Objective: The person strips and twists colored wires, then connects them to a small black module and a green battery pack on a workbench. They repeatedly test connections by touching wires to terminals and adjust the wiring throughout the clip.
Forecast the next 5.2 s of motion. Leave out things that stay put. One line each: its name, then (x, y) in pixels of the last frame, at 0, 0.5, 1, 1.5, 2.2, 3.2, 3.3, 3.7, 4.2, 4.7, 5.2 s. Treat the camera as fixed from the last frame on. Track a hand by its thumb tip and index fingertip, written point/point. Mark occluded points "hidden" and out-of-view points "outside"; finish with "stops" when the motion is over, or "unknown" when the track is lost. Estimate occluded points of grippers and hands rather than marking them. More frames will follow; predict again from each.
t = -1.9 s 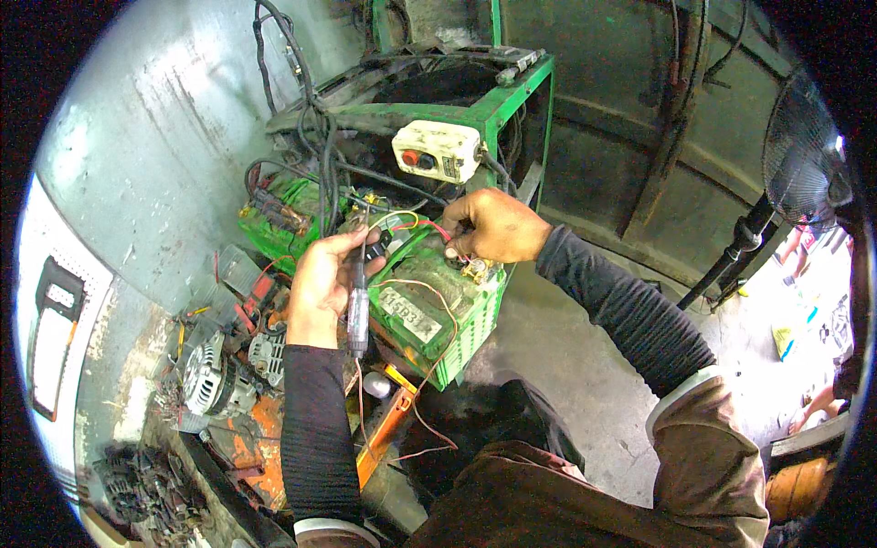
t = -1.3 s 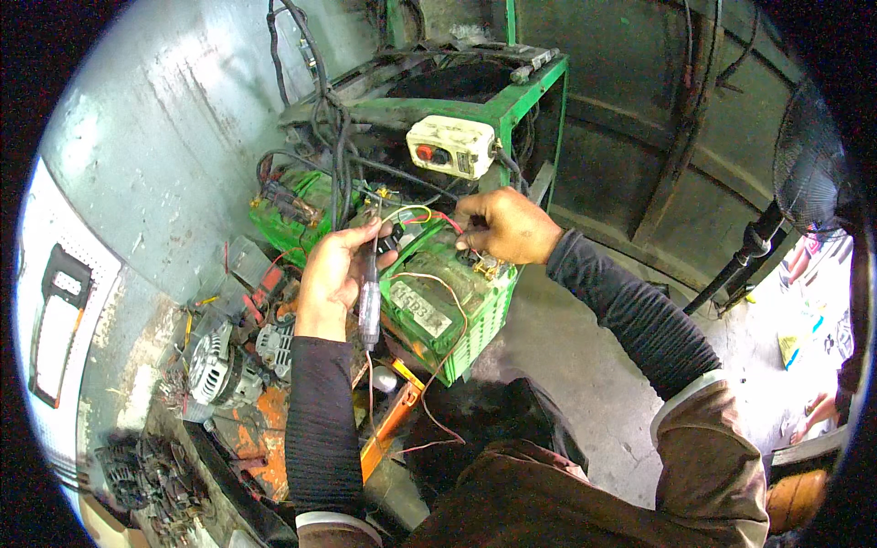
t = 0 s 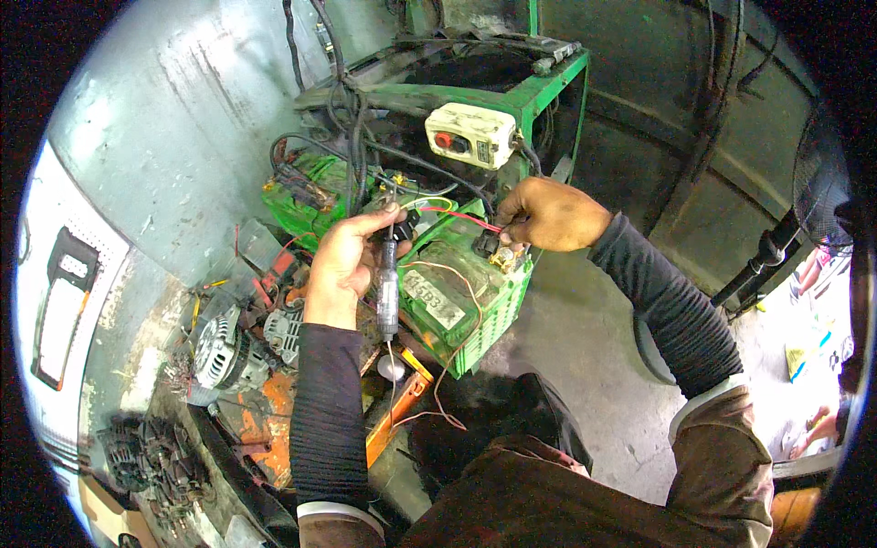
test light probe with clear handle and lead: (388, 290) (387, 287) (388, 296) (385, 297) (384, 296) (392, 294) (393, 290) (395, 293) (393, 299) (402, 295) (420, 302)
small black module with red and yellow wires: (403, 226) (406, 226) (403, 232) (402, 230) (403, 234) (409, 233) (409, 233) (409, 234) (404, 239) (411, 235) (434, 256)
left hand: (389, 204)/(398, 209) (388, 207)/(395, 206) (387, 214)/(396, 218) (381, 216)/(388, 217) (383, 217)/(393, 216) (394, 214)/(401, 219) (394, 213)/(401, 218) (394, 215)/(402, 220) (386, 218)/(397, 219) (388, 219)/(400, 215) (412, 240)/(417, 229)
right hand: (507, 240)/(502, 234) (490, 238)/(485, 230) (500, 239)/(493, 226) (497, 233)/(485, 224) (504, 243)/(494, 232) (506, 241)/(496, 233) (506, 242)/(497, 233) (507, 246)/(498, 235) (501, 245)/(485, 226) (432, 262)/(434, 223) (438, 276)/(445, 236)

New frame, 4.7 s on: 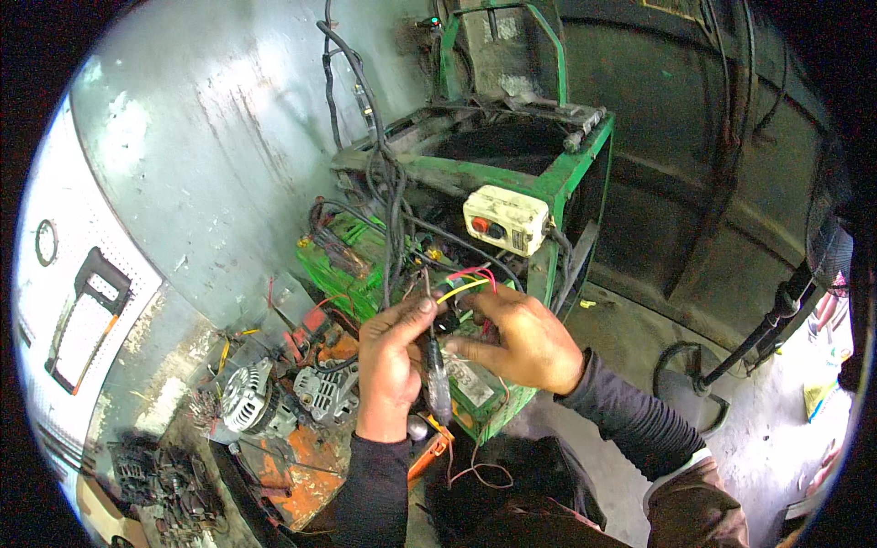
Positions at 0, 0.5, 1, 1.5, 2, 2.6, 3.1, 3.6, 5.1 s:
test light probe with clear handle and lead: (436, 373) (452, 380) (430, 378) (414, 344) (413, 349) (409, 355) (408, 355) (408, 353) (399, 375)
small black module with red and yellow wires: (447, 318) (468, 338) (452, 328) (441, 302) (438, 310) (437, 323) (434, 319) (437, 318) (423, 328)
left hand: (426, 302)/(437, 297) (448, 324)/(453, 312) (434, 312)/(443, 305) (429, 277)/(441, 279) (432, 285)/(441, 284) (431, 302)/(439, 302) (430, 301)/(437, 301) (429, 297)/(438, 295) (414, 330)/(428, 324)
right hand: (466, 344)/(468, 307) (470, 357)/(478, 319) (527, 336)/(511, 326) (530, 324)/(520, 313) (530, 326)/(521, 318) (538, 330)/(526, 323) (536, 326)/(524, 322) (532, 325)/(525, 315) (426, 245)/(432, 239)

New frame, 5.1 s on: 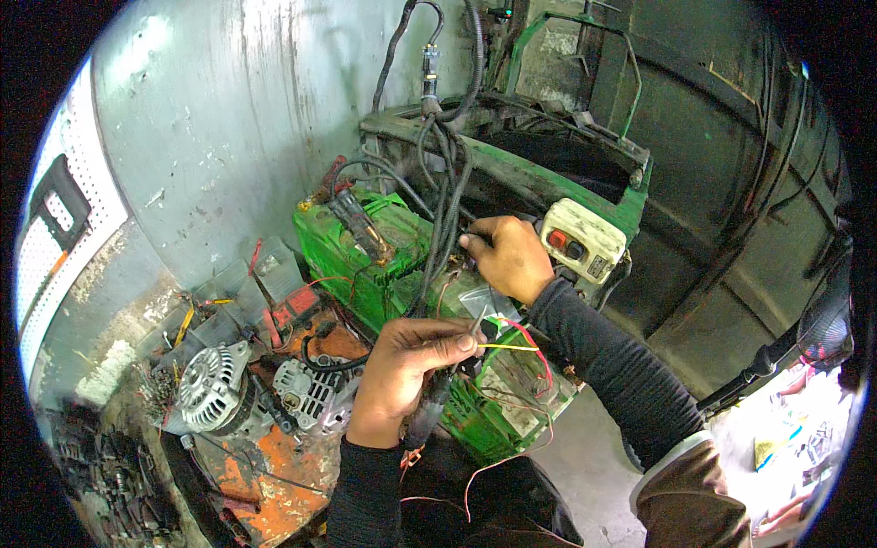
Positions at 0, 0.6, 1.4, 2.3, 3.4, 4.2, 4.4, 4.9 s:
test light probe with clear handle and lead: (437, 395) (417, 399) (393, 383) hidden hidden (395, 349) (405, 358) (395, 354)
small black module with red and yellow wires: (476, 342) (450, 356) (421, 320) (435, 303) (451, 304) (435, 300) (436, 301) (446, 306)
left hand: (468, 344)/(479, 337) (437, 342)/(452, 335) (416, 296)/(421, 302) (429, 272)/(418, 270) (433, 279)/(422, 277) (436, 270)/(438, 279) (432, 269)/(445, 278) (443, 272)/(445, 272)
right hand: (470, 243)/(473, 236) (467, 277)/(465, 270) (482, 268)/(481, 263) (476, 270)/(467, 261) (475, 264)/(464, 255) (504, 282)/(500, 258) (547, 339)/(540, 320) (478, 273)/(479, 265)

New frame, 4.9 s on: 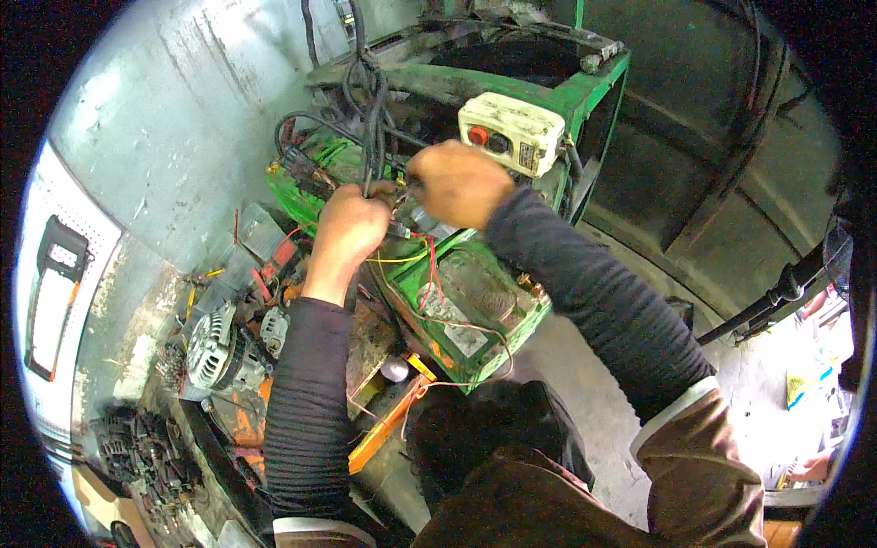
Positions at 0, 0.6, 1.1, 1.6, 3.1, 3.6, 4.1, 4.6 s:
test light probe with clear handle and lead: (354, 285) hidden hidden hidden hidden (358, 302) (374, 316) (376, 321)
small black module with red and yellow wires: (397, 230) (402, 231) (404, 233) (390, 211) (389, 217) (378, 234) (393, 236) (399, 247)
left hand: (384, 197)/(393, 197) (389, 203)/(380, 213) (387, 218)/(373, 220) (373, 189)/(364, 195) (381, 196)/(365, 206) (374, 203)/(376, 222) (384, 213)/(386, 223) (388, 228)/(395, 237)
right hand: (422, 191)/(426, 183) (430, 196)/(433, 185) (430, 188)/(429, 180) (428, 189)/(427, 182) (419, 184)/(418, 170) (457, 281)/(452, 255) (430, 296)/(452, 278) (445, 265)/(461, 261)

